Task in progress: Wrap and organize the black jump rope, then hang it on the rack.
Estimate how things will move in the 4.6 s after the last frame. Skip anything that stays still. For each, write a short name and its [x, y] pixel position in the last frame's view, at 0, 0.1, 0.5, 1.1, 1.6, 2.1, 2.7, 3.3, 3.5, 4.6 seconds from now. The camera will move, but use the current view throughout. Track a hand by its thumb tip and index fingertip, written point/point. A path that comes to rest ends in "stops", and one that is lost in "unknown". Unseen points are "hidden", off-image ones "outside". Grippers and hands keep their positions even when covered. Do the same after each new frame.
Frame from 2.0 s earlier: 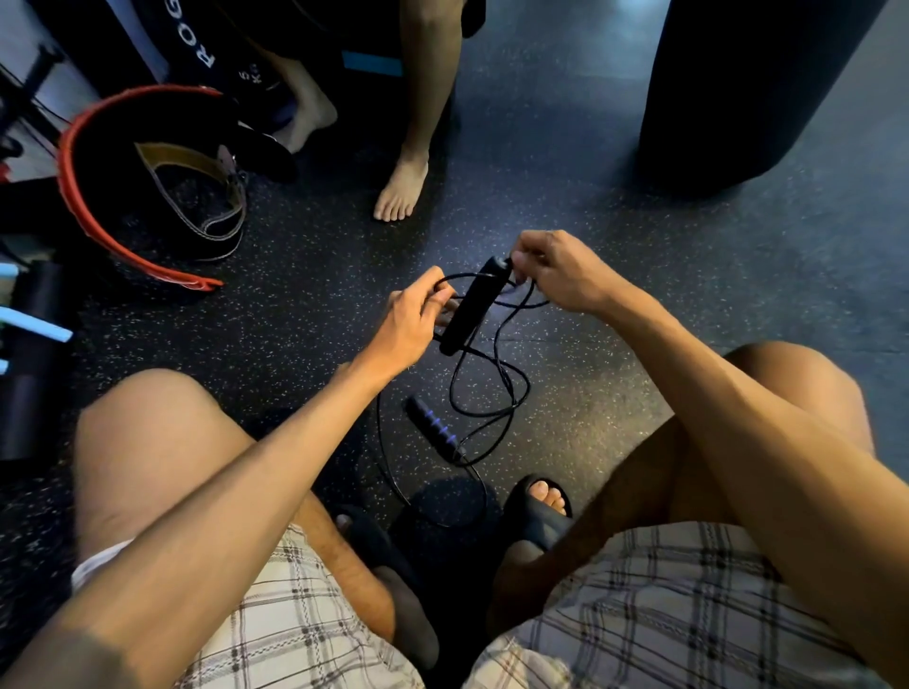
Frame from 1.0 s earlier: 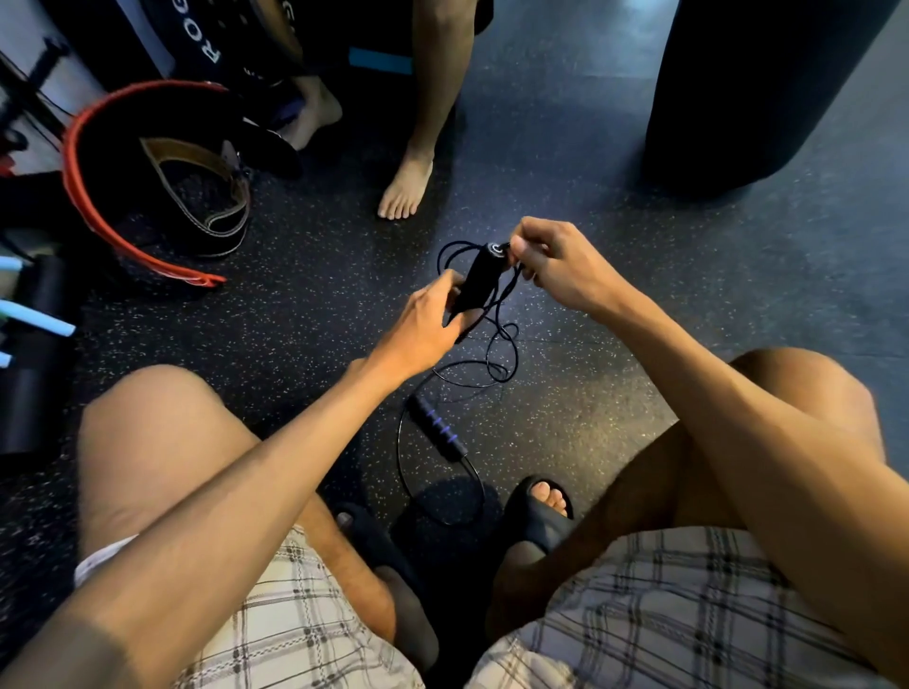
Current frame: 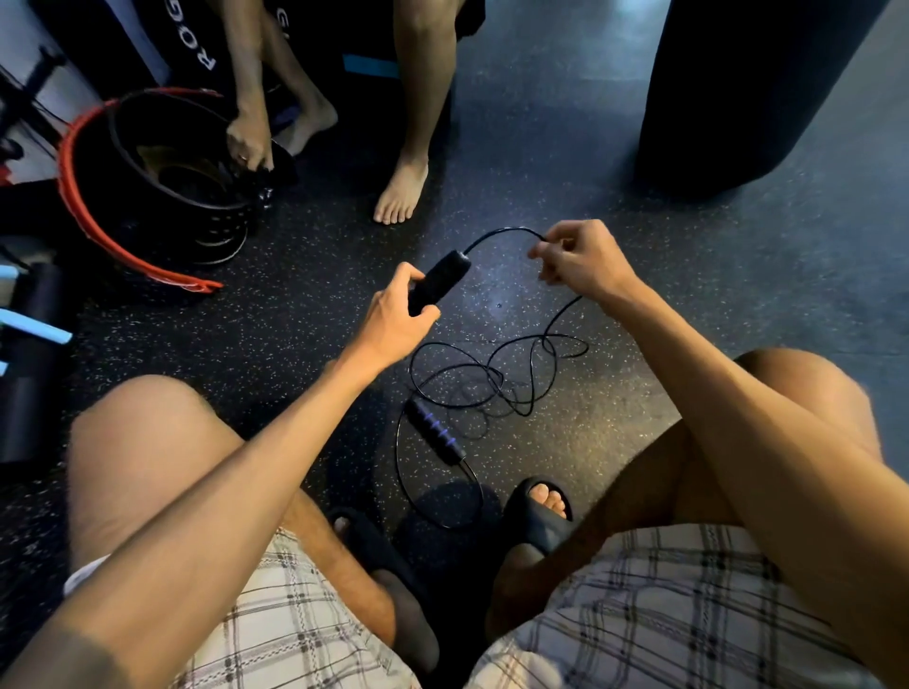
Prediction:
black jump rope: [480, 367] [480, 365] [469, 371] [454, 374] [466, 386] [448, 374] [449, 365] [455, 368] [451, 368] [457, 373]
left hand: [432, 310]/[422, 286] [437, 319]/[434, 290] [469, 294]/[476, 313] [412, 250]/[436, 248] [393, 247]/[410, 257] [457, 288]/[472, 320] [379, 235]/[395, 235] [423, 268]/[443, 284] [448, 284]/[463, 315] [390, 244]/[403, 249]
right hand: [539, 246]/[534, 256] [529, 244]/[530, 251] [484, 278]/[488, 279] [489, 345]/[495, 350] [473, 324]/[479, 338] [487, 266]/[492, 283] [490, 341]/[500, 348] [471, 302]/[468, 317] [472, 284]/[478, 297] [462, 343]/[474, 346]

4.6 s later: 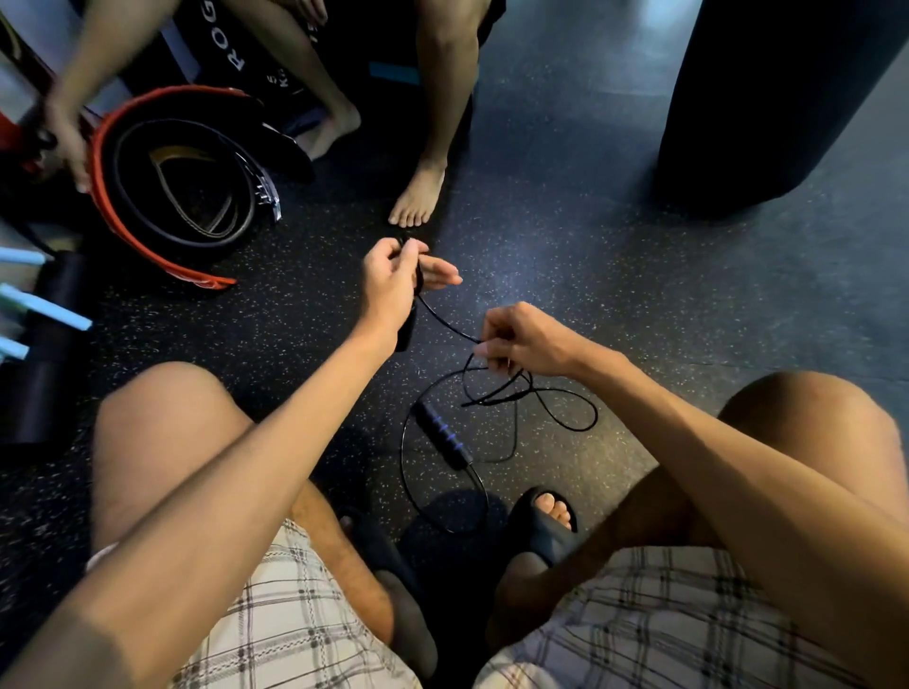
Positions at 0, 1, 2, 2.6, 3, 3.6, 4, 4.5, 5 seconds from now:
black jump rope: [472, 378] [459, 372] [479, 370] [451, 365] [478, 361] [468, 354] [459, 358] [459, 373] [480, 365]
left hand: [412, 247]/[424, 253] [440, 256]/[416, 281] [331, 253]/[338, 269] [397, 266]/[403, 290] [371, 293]/[374, 300] [298, 305]/[301, 304] [371, 262]/[363, 282] [441, 270]/[417, 292] [401, 242]/[414, 241]
right hand: [477, 348]/[490, 352] [542, 356]/[545, 359] [510, 315]/[517, 365] [523, 308]/[519, 326] [610, 266]/[593, 273] [661, 314]/[659, 295] [555, 343]/[561, 335] [497, 322]/[499, 322] [480, 342]/[485, 348]

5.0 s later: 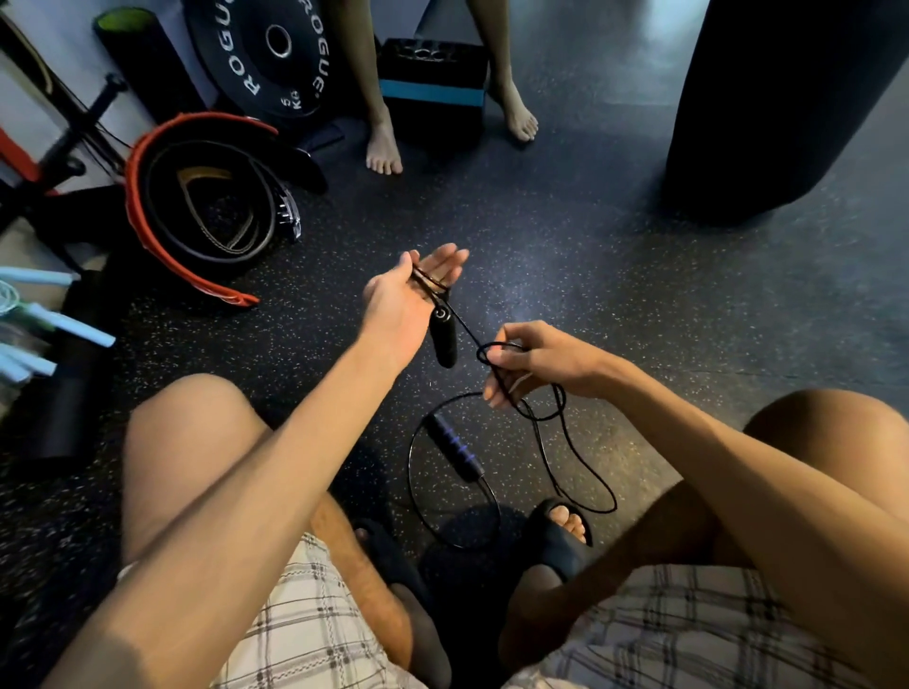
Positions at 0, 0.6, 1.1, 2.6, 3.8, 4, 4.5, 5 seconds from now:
black jump rope: [490, 376] [491, 390] [482, 382] [492, 346] [514, 320] [545, 340] [499, 372] [487, 373]
left hand: [411, 257]/[424, 256] [481, 305]/[471, 332] [500, 285]/[491, 331] [459, 311]/[465, 333] [460, 348]/[461, 349] [459, 327]/[468, 331] [503, 283]/[510, 335] [479, 261]/[477, 294]
right hand: [490, 354]/[495, 360] [527, 303]/[527, 314] [527, 300]/[539, 299] [540, 271]/[539, 282] [606, 207]/[585, 226] [572, 242]/[564, 263] [515, 314]/[517, 319] [502, 310]/[511, 316]

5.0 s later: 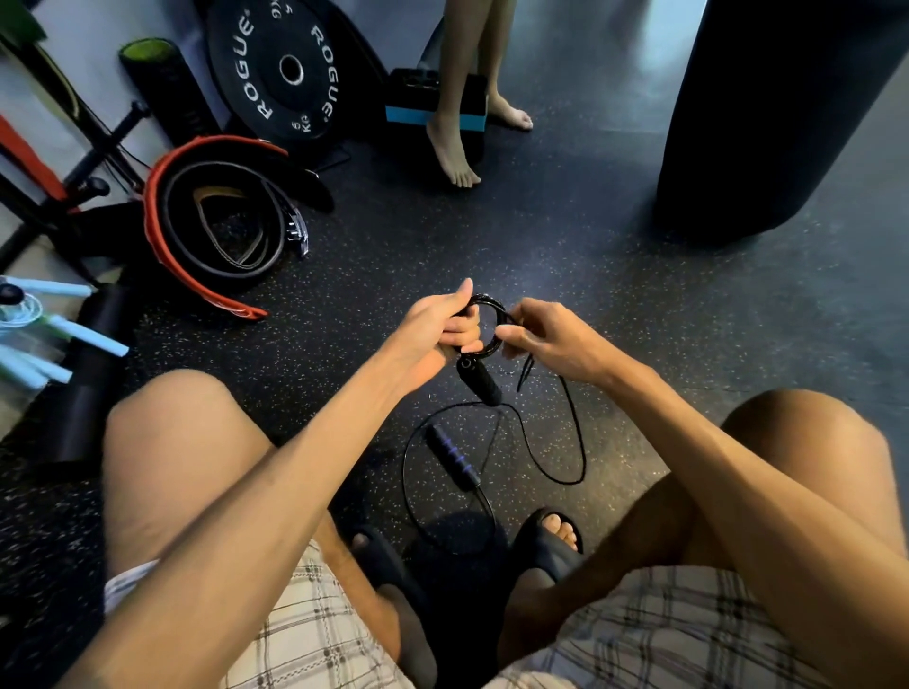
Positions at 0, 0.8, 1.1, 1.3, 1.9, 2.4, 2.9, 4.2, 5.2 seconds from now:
black jump rope: [483, 386] [470, 390] [470, 390] [472, 393] [440, 405] [443, 391] [435, 390] [448, 392] [465, 358]
left hand: [476, 285]/[475, 314] [399, 308]/[382, 318] [342, 327]/[339, 335] [316, 330]/[314, 338] [415, 320]/[405, 342] [446, 312]/[445, 326] [392, 275]/[403, 283] [457, 329]/[444, 362] [305, 317]/[308, 326]
right hand: [497, 329]/[506, 335] [555, 293]/[555, 310] [617, 300]/[605, 321] [631, 313]/[617, 335] [518, 343]/[521, 324] [464, 364]/[474, 368] [467, 376]/[478, 377] [508, 320]/[504, 317] [613, 327]/[620, 351]

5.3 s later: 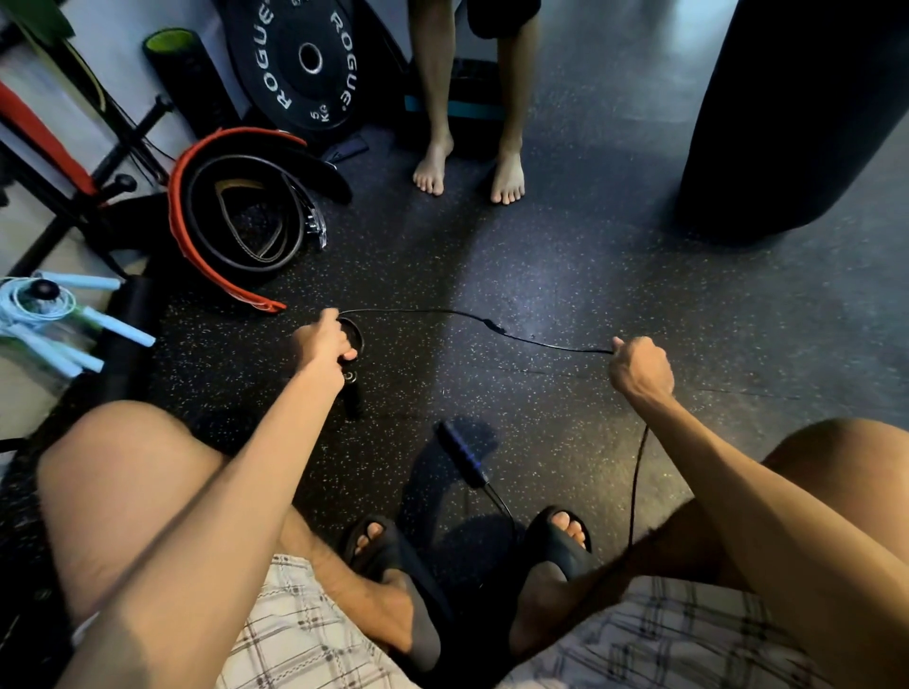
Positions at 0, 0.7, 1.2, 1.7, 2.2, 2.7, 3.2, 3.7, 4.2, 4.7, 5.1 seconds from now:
black jump rope: [480, 362] [475, 389] [468, 391] [471, 384] [480, 387] [477, 379] [457, 369] [452, 368] [474, 374] [478, 390] [472, 375]
left hand: [345, 316]/[344, 325] [463, 325]/[447, 343] [427, 290]/[439, 296] [420, 288]/[434, 298] [470, 339]/[479, 362] [466, 328]/[453, 350] [411, 271]/[411, 292] [401, 273]/[442, 265] [455, 305]/[453, 313] [494, 342]/[473, 371] [459, 317]/[445, 339]
right hand: [614, 342]/[620, 357] [491, 356]/[495, 337] [518, 380]/[495, 370] [477, 358]/[481, 366] [534, 298]/[526, 315] [535, 309]/[548, 314] [547, 324]/[545, 354] [492, 385]/[499, 386] [481, 357]/[479, 371] [502, 338]/[503, 350] [502, 330]/[517, 335]

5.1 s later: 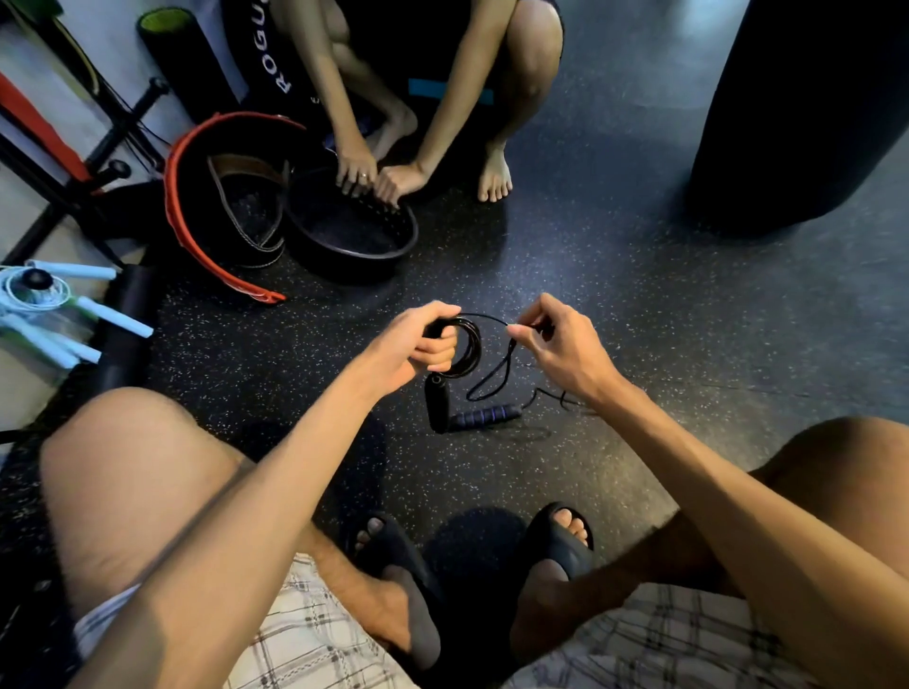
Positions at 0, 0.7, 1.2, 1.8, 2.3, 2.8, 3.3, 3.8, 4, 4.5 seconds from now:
black jump rope: [474, 372] [447, 345] [436, 353] [443, 354] [449, 391] [487, 373] [456, 355] [456, 364] [466, 381] [474, 394]
left hand: [461, 313]/[446, 336] [374, 280]/[384, 284] [361, 277]/[376, 281] [370, 291]/[366, 298] [434, 325]/[438, 344] [475, 305]/[477, 351] [425, 264]/[444, 272] [425, 274]/[429, 291] [454, 307]/[445, 325] [487, 338]/[484, 372]
right hand: [507, 326]/[521, 331] [559, 324]/[553, 350] [509, 355]/[525, 366] [496, 346]/[512, 368] [517, 307]/[513, 347] [568, 279]/[558, 324] [498, 358]/[514, 371] [483, 400]/[495, 402] [482, 384]/[491, 401] [504, 328]/[515, 344]

